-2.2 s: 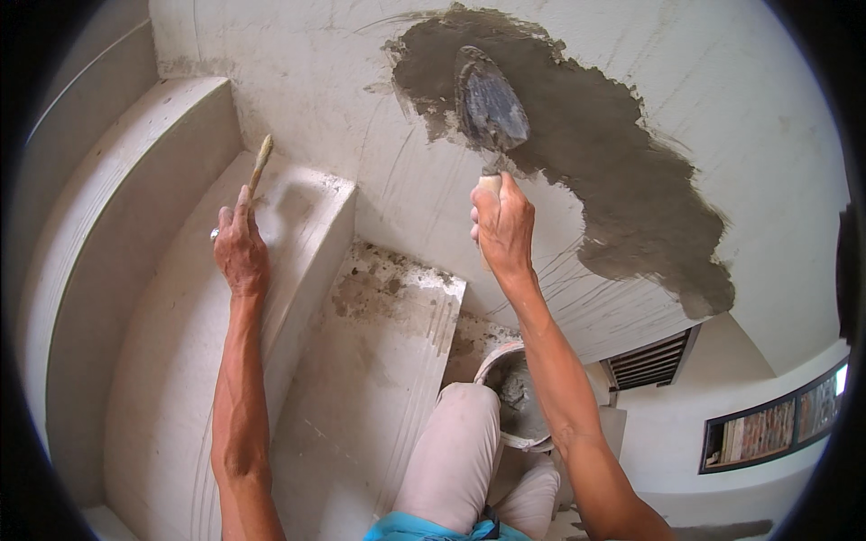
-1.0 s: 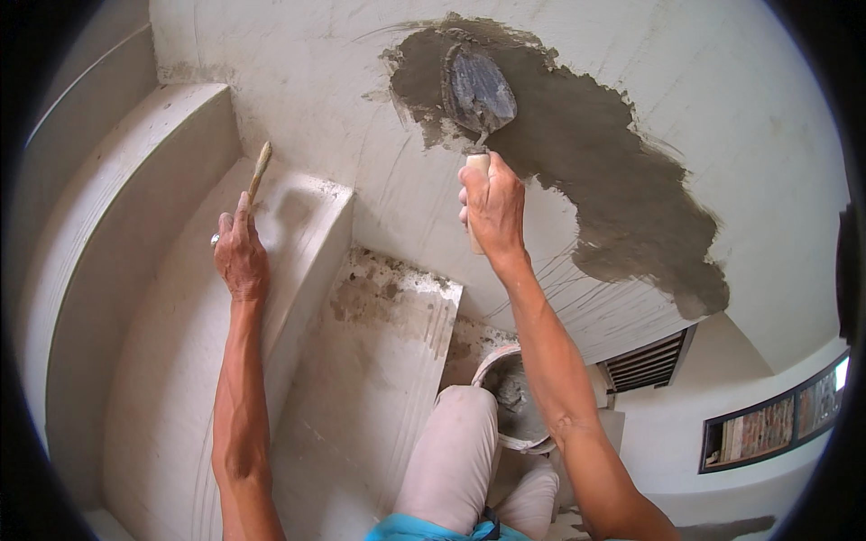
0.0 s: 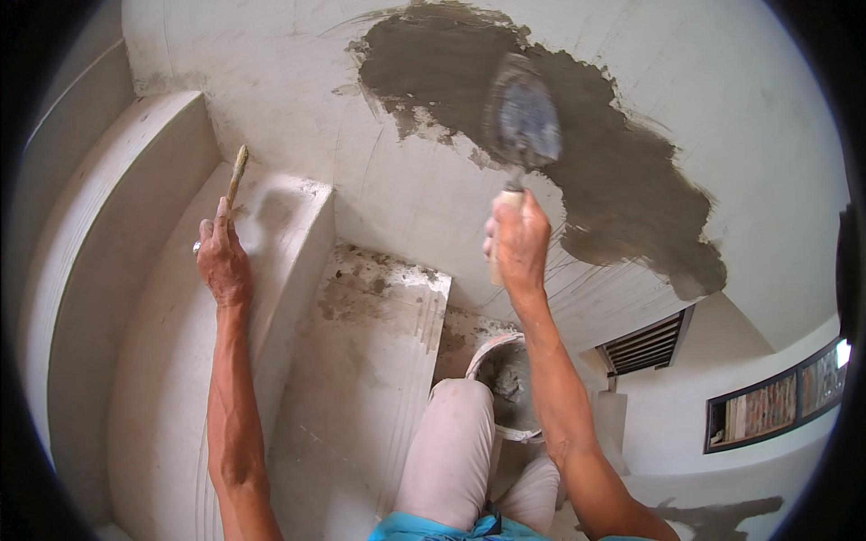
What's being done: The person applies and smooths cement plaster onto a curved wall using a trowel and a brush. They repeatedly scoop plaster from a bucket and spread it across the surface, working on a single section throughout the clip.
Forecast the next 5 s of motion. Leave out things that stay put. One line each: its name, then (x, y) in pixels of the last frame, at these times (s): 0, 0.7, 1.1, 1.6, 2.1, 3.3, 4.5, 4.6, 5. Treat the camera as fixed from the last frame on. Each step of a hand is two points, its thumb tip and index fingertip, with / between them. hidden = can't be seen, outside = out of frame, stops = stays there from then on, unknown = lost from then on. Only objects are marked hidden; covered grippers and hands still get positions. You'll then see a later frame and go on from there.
metal trowel with wooden handle: (522, 135) (527, 145) (596, 219) (557, 271) (566, 184) (565, 166) (513, 205) (534, 188) (510, 179)
right hand: (501, 202)/(496, 205) (515, 214)/(510, 218) (562, 270)/(557, 270) (548, 326)/(560, 317) (568, 249)/(579, 250) (574, 228)/(581, 230) (540, 254)/(547, 254) (550, 243)/(555, 247) (542, 236)/(546, 237)

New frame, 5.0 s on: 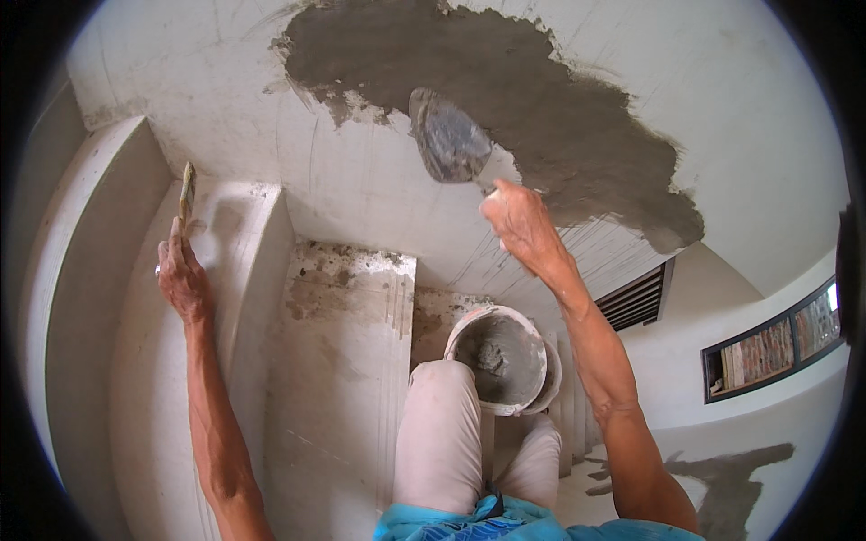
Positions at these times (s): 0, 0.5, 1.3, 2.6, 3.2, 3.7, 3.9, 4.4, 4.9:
metal trowel with wooden handle: (457, 151) (462, 164) (488, 104) (487, 97) (508, 105) (489, 126) (474, 151) (461, 145) (497, 154)
right hand: (498, 206)/(503, 207) (495, 210)/(499, 220) (509, 163)/(517, 173) (510, 160)/(523, 169) (526, 166)/(538, 172) (512, 182)/(524, 184) (504, 203)/(515, 202) (494, 196)/(505, 198) (523, 211)/(534, 213)

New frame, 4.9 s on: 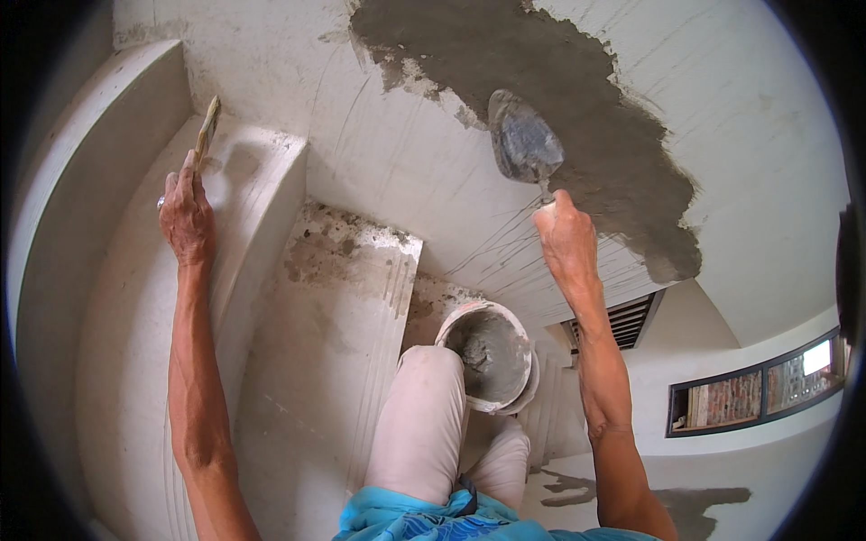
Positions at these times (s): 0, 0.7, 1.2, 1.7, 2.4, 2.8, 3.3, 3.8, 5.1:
metal trowel with wooden handle: (530, 151) (510, 142) (486, 93) (459, 96) (435, 95) (428, 101) (436, 83) (451, 65) (429, 54)
right hand: (545, 211)/(554, 215) (527, 198)/(540, 204) (502, 149)/(514, 154) (478, 152)/(492, 159) (461, 153)/(471, 159) (454, 156)/(467, 161) (464, 144)/(476, 150) (478, 129)/(490, 142) (459, 112)/(476, 130)

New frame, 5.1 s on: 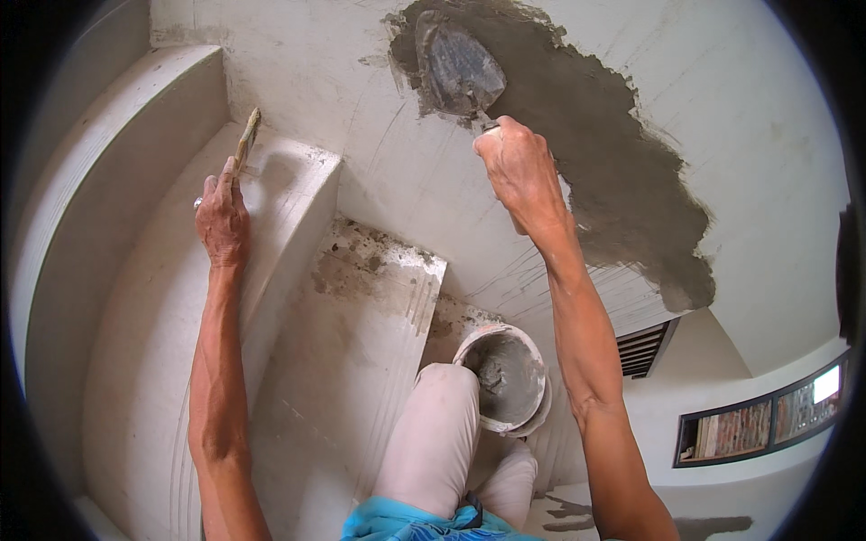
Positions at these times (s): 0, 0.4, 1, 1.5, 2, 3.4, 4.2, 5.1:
metal trowel with wooden handle: (464, 85) (465, 93) (484, 97) (491, 97) (490, 93) (495, 74) (517, 114) (535, 155)
right hand: (491, 142)/(505, 160) (492, 153)/(502, 165) (508, 155)/(522, 165) (513, 154)/(522, 164) (508, 152)/(519, 163) (514, 134)/(527, 151) (537, 170)/(546, 177) (550, 212)/(563, 216)

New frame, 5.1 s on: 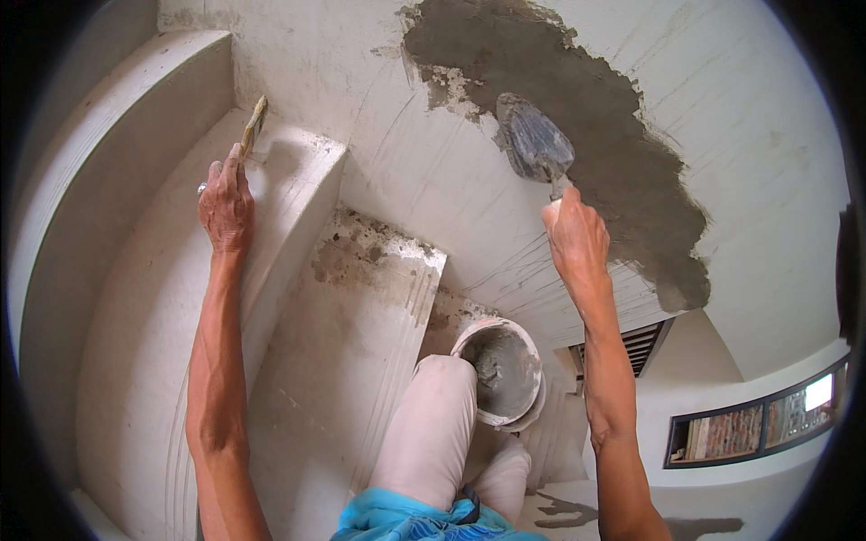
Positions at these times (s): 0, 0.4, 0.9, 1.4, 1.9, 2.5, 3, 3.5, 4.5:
metal trowel with wooden handle: (540, 150) (518, 110) (511, 112) (504, 139) (504, 240) (538, 364) (508, 378) (489, 380) (487, 385)
left hand: (238, 165)/(236, 144) (238, 163)/(238, 143) (238, 163)/(238, 143) (236, 164)/(234, 143) (236, 166)/(237, 145) (223, 165)/(225, 145) (223, 157)/(223, 138) stops
right hand: (553, 207)/(565, 211) (536, 165)/(546, 171) (534, 168)/(542, 173) (530, 197)/(539, 203) (525, 286)/(534, 286) (564, 399)/(571, 389) (543, 401)/(547, 394) (521, 382)/(523, 383) (527, 408)/(522, 407)

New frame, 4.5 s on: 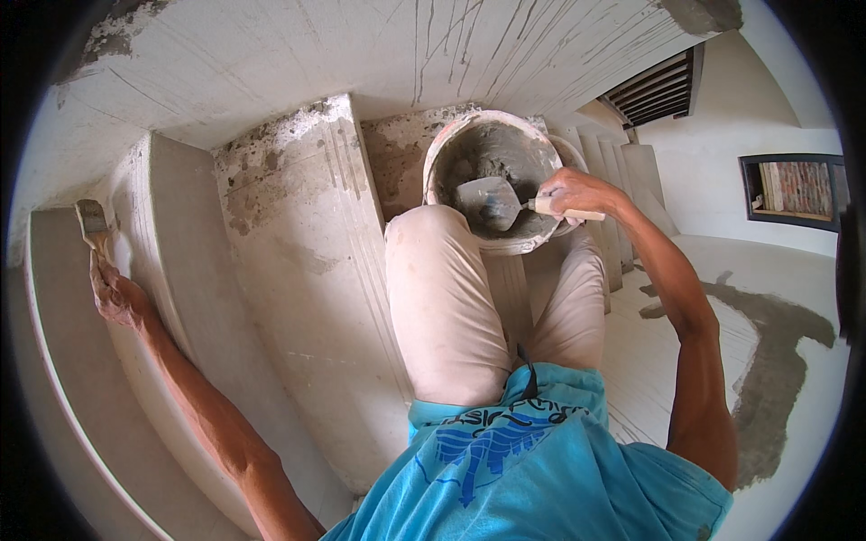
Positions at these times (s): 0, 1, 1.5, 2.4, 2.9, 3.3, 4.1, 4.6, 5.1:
metal trowel with wooden handle: (498, 204) (430, 145) (230, 29) outside outside outside outside outside outside
left hand: (98, 262)/(91, 251) (113, 258)/(102, 246) stops
right hand: (560, 213)/(556, 212) (488, 182)/(476, 161) (301, 69)/(283, 77) outside/(246, 20) outside/(261, 14) outside/(233, 17) outside/(254, 24) outside/(259, 16) (245, 13)/(234, 42)

